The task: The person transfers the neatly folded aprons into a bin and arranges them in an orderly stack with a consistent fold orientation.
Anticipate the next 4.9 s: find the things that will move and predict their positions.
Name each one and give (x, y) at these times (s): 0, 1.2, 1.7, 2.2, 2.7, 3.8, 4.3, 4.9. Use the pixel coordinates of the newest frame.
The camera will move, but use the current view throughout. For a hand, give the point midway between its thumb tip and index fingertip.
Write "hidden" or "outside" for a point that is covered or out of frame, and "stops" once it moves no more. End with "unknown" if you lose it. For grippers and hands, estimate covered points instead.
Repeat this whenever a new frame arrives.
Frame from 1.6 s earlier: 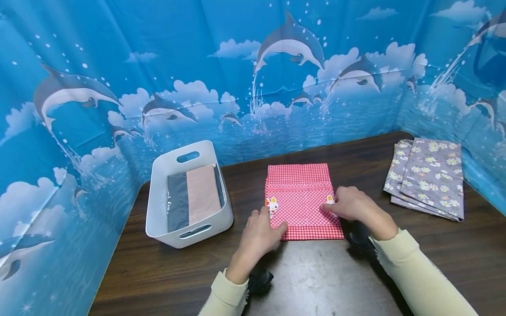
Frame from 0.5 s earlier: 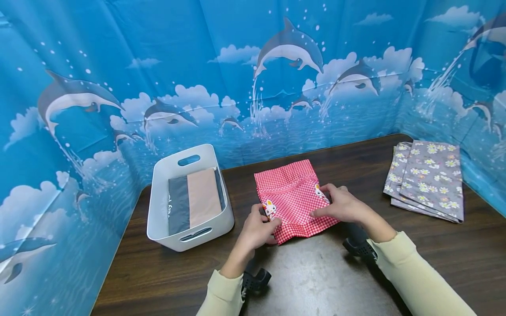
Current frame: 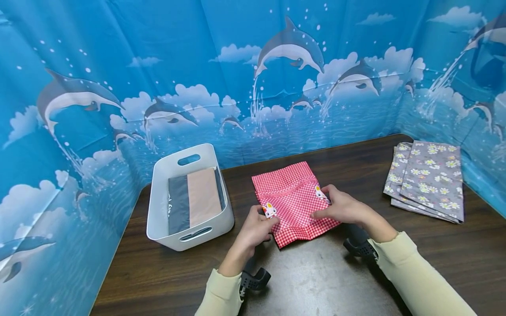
red gingham folded apron: (294, 203) (293, 200) (294, 201) (292, 198) (288, 185) (275, 173) (263, 172) (242, 173)
left hand: (265, 211) (260, 205) (270, 210) (266, 209) (257, 197) (240, 191) (227, 189) (207, 190)
right hand: (310, 203) (309, 200) (310, 208) (312, 206) (311, 196) (304, 189) (292, 184) (270, 185)

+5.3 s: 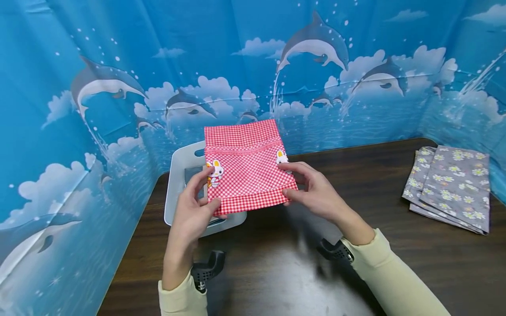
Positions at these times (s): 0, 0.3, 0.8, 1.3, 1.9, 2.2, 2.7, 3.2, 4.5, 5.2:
red gingham folded apron: (247, 168) (237, 168) (219, 172) (201, 178) (193, 181) (190, 181) (194, 181) (195, 179) (197, 175) (205, 189)
left hand: (212, 181) (200, 182) (181, 187) (162, 195) (149, 196) (145, 198) (153, 197) (155, 198) (159, 193) (176, 190)
right hand: (273, 179) (263, 176) (243, 177) (223, 181) (215, 187) (213, 189) (215, 187) (216, 185) (221, 180) (245, 171)

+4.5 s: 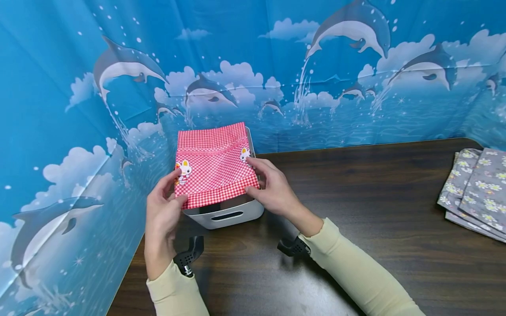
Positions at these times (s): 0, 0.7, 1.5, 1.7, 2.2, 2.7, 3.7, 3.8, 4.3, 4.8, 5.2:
red gingham folded apron: (215, 166) (222, 180) stops
gray daisy-print folded apron: (482, 191) (482, 191) (482, 191) (482, 191) (482, 191) (495, 195) (360, 207) (360, 207) (357, 209) (334, 219) (331, 220)
left hand: (177, 182) (194, 179) (317, 216) (325, 225) (336, 238) (337, 239) (323, 223) (325, 224) (323, 225) (316, 221) (301, 217)
right hand: (240, 173) (266, 165) (349, 177) (367, 178) (419, 175) (437, 187) (345, 199) (358, 197) (366, 199) (339, 206) (349, 201)

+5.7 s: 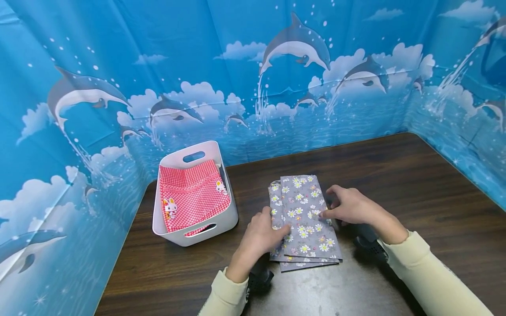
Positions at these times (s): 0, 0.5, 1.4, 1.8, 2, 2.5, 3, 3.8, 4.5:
gray daisy-print folded apron: (303, 220) (302, 218) (302, 216) (303, 214) (302, 214) (301, 211) (301, 208) (294, 191) (288, 184)
left hand: (273, 217) (277, 214) (280, 212) (283, 211) (283, 210) (281, 218) (279, 217) (271, 202) (263, 195)
right hand: (316, 206) (307, 207) (305, 209) (306, 212) (305, 211) (309, 213) (305, 213) (305, 201) (303, 192)

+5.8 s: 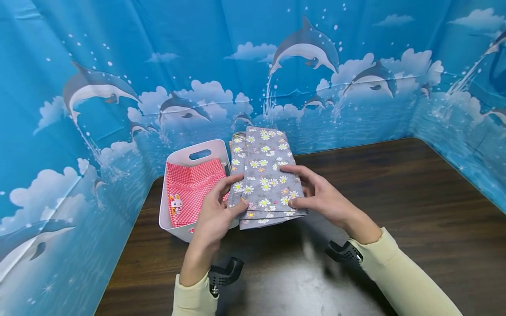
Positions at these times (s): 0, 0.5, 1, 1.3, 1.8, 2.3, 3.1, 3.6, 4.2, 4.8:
gray daisy-print folded apron: (264, 177) (237, 175) (203, 177) (186, 183) (175, 189) (177, 187) (195, 176) (195, 175) stops
left hand: (239, 189) (211, 186) (179, 191) (159, 196) (149, 203) (153, 201) (170, 191) (169, 188) (167, 188) (165, 187)
right hand: (279, 186) (253, 179) (227, 181) (210, 192) (198, 197) (201, 193) (212, 183) stops

